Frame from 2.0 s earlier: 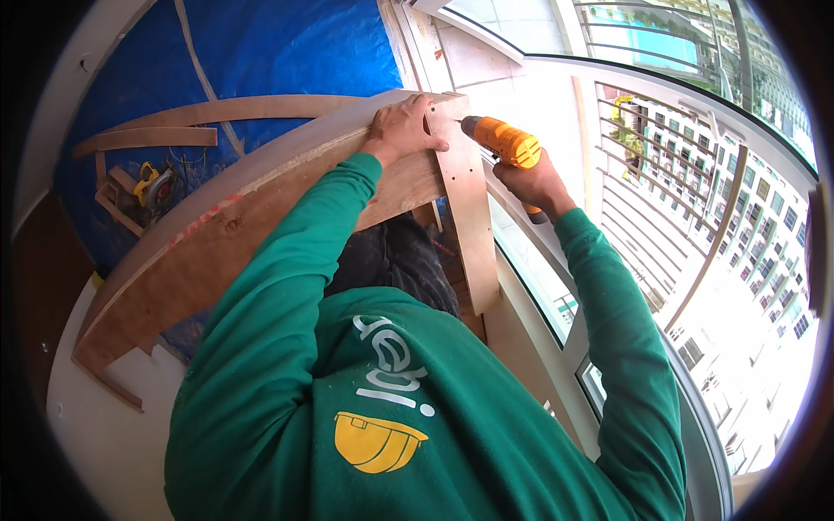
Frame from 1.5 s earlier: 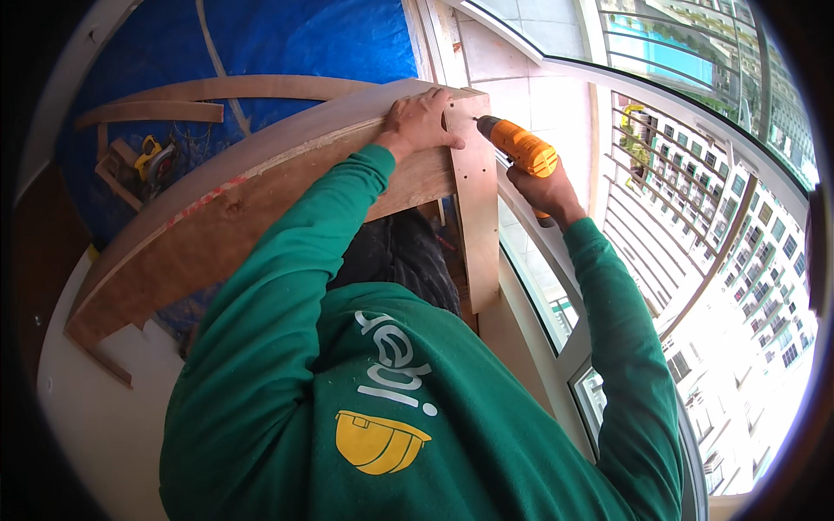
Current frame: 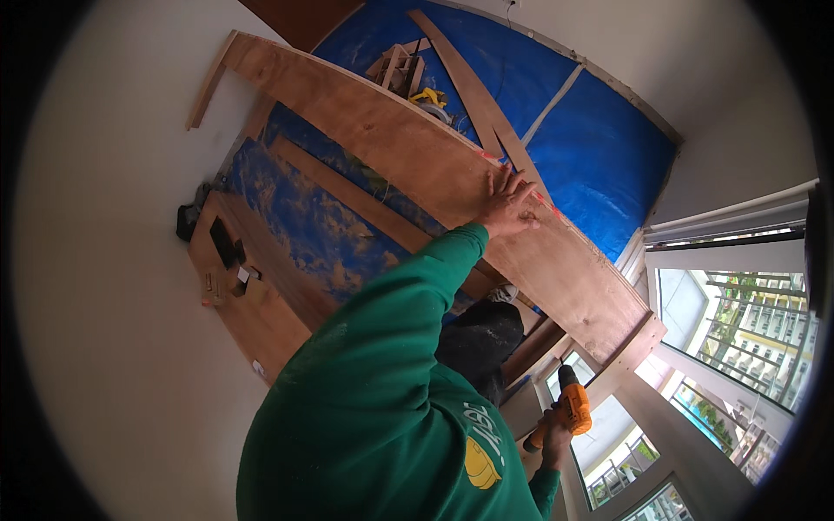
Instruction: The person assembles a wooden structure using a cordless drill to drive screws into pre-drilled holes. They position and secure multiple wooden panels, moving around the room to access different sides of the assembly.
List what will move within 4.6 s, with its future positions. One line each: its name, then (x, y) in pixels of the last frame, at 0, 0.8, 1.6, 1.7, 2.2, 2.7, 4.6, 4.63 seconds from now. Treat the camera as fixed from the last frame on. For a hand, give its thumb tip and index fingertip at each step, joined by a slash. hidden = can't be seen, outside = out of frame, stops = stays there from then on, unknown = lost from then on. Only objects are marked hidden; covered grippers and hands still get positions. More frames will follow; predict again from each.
orange cordless drill: (573, 406) (523, 289) (471, 234) (455, 229) (388, 205) (349, 209) (288, 205) (287, 205)
left hand: (536, 226)/(533, 183) (363, 274)/(365, 276) (359, 358)/(361, 357) (320, 341)/(324, 336) (134, 266)/(134, 250) (262, 291)/(262, 294) (201, 193)/(207, 193) (200, 187)/(205, 186)
right hand: (549, 412)/(556, 402) (507, 303)/(513, 283) (468, 257)/(471, 254) (453, 252)/(456, 248) (392, 231)/(397, 224) (346, 227)/(351, 216) (279, 217)/(286, 220) (278, 215)/(284, 218)

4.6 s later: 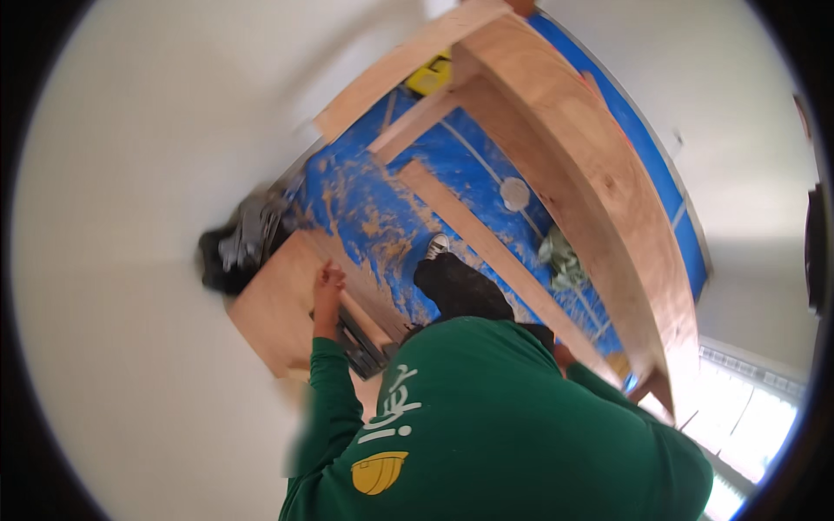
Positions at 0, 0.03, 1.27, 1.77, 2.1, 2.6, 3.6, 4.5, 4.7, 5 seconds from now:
orange cordless drill: (552, 338) (550, 337) (335, 285) (330, 195) (313, 178) (310, 181) (224, 293) (230, 280) (223, 267) (213, 274)
long plywood frame assembly: (586, 182) (586, 182) (586, 182) (586, 182) (534, 94) (552, 104) (496, 142) (512, 151) (507, 144) (499, 154)
left hand: (335, 270)/(332, 261) (331, 255)/(327, 246) (409, 44)/(410, 55) (453, 19)/(450, 33) outside/(467, 28) outside/(496, 22) (415, 28)/(415, 54) (407, 48)/(407, 67) (400, 62)/(400, 79) (379, 93)/(379, 109)
right hand: (539, 350)/(542, 351) (536, 347)/(539, 348) (322, 273)/(328, 278) (329, 173)/(333, 178) (322, 160)/(324, 162) (327, 166)/(327, 170) (235, 268)/(235, 274) (240, 253)/(243, 266) (235, 234)/(238, 253) (231, 244)/(231, 268)

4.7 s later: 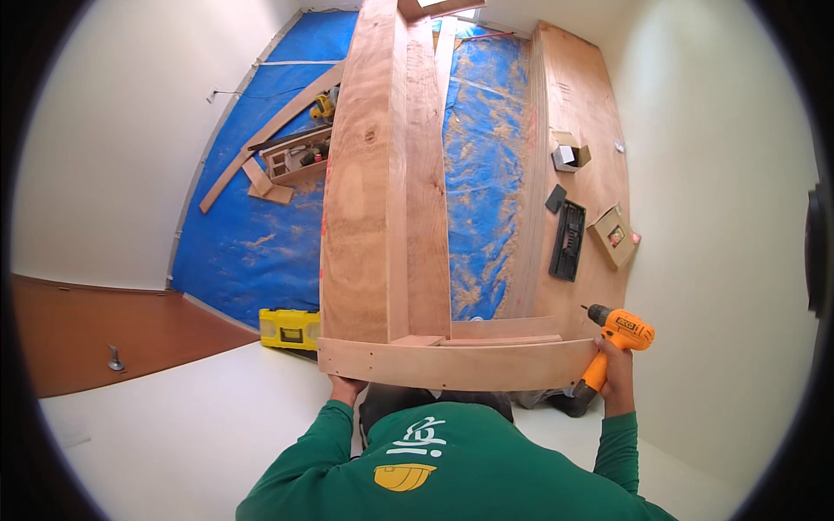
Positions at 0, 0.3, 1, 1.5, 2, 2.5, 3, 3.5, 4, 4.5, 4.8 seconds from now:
orange cordless drill: (625, 331) (638, 328) (597, 330) (563, 348) (567, 339) (564, 329) (572, 351) (559, 372) (572, 405) (580, 352) (584, 302)
long plywood frame assembly: (380, 182) (391, 190) (388, 180) (374, 180) (394, 184) (399, 190) (401, 191) (401, 191) (444, 184) (537, 231) (537, 231)
left hand: (330, 354)/(347, 344) (368, 357)/(383, 348) (345, 342)/(355, 337) (333, 341)/(337, 335) (350, 345)/(344, 336) (359, 343)/(351, 330) (305, 330)/(306, 332) (391, 303)/(384, 291) (470, 339)/(462, 322) (471, 310)/(459, 305) (519, 263)/(506, 255)
right hand: (598, 343)/(605, 333) (607, 338)/(621, 324) (572, 336)/(582, 331) (540, 348)/(553, 344) (547, 338)/(555, 337) (544, 329)/(550, 327) (556, 348)/(559, 349) (547, 372)/(544, 373) (560, 406)/(561, 406) (574, 358)/(578, 359) (579, 309)/(589, 309)

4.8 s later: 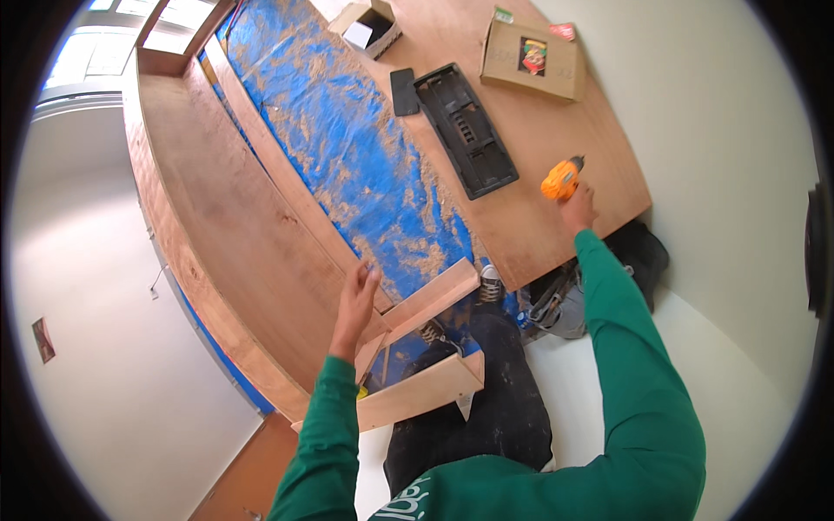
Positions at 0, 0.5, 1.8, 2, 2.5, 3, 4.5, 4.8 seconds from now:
orange cordless drill: (562, 181) (551, 154) (550, 153) (551, 153) (552, 153) (551, 153) (563, 175) (563, 175)
handful of black screws: hidden hidden hidden hidden (345, 22) (338, 12) (408, 326) (411, 329)
left hand: (377, 273)/(368, 261) (380, 24)/(380, 20) (353, 22)/(359, 18) (359, 21)/(364, 18) (348, 18)/(346, 17) (329, 17)/(336, 15) (410, 305)/(412, 326) (404, 296)/(419, 323)
right hand: (560, 198)/(576, 186) (547, 173)/(568, 163) (538, 175)/(562, 167) (541, 175)/(563, 165) (543, 178)/(566, 167) (545, 175)/(566, 165) (452, 365)/(454, 338) (524, 344)/(523, 342)

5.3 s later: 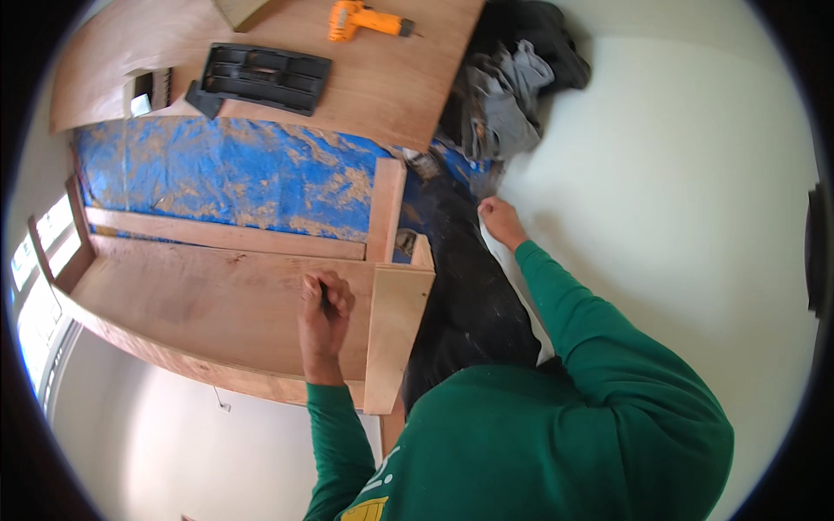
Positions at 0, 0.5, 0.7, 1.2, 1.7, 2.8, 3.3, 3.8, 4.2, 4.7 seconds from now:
orange cordless drill: (352, 18) (352, 15) (367, 11) (509, 136) (402, 456) (323, 474) outside (453, 479) (423, 466) (420, 451)
handful of black screws: (326, 298) (392, 427) (424, 437) (412, 433) (401, 448) (354, 463) (260, 445) (378, 427) stops
left hand: (304, 277)/(328, 287) (372, 415)/(391, 420) (402, 431)/(416, 433) (393, 436)/(404, 435) (391, 451)/(393, 450) (342, 461)/(347, 460) (254, 440)/(258, 437) (381, 421)/(382, 420) (389, 430)/(387, 426) (385, 423)/(383, 420)
right hand: (480, 207)/(482, 206) (386, 39)/(381, 13) (403, 29)/(406, 24) (505, 126)/(510, 108) (423, 392)/(415, 380) (351, 414)/(342, 405) (401, 473)/(405, 464) (437, 444)/(443, 434) (399, 443)/(404, 434) (398, 432)/(402, 425)

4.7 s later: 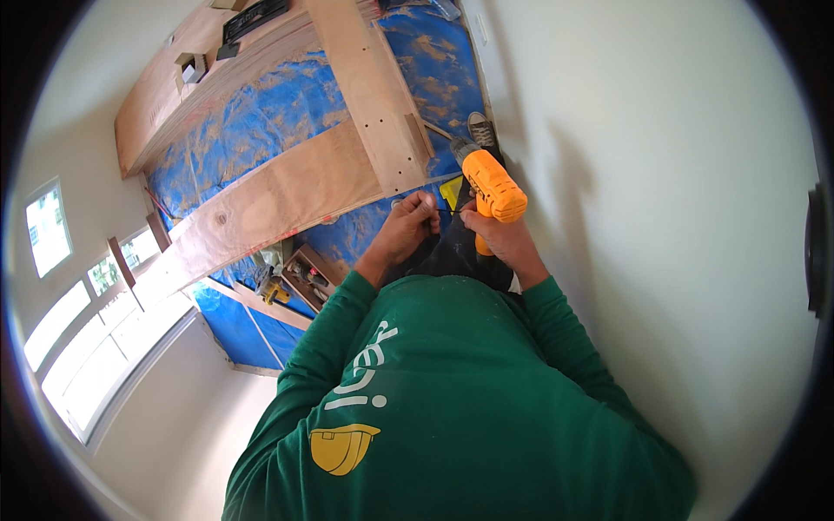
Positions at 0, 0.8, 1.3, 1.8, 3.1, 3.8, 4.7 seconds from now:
orange cordless drill: (491, 186) (503, 172) (513, 180) (508, 184) (494, 166) (497, 169) (504, 168)
single black screw: (447, 212) (452, 180) (447, 178) (444, 178) (426, 181) stops
left hand: (433, 201)/(434, 205) (447, 173)/(454, 176) (435, 175)/(441, 177) (436, 175)/(442, 177) (420, 176)/(428, 177) stops
right hand: (465, 215)/(468, 199) (479, 199)/(482, 191) (493, 202)/(492, 201) (488, 208)/(487, 204) (480, 188)/(483, 189) (481, 192)/(485, 192) (485, 183)/(487, 185)

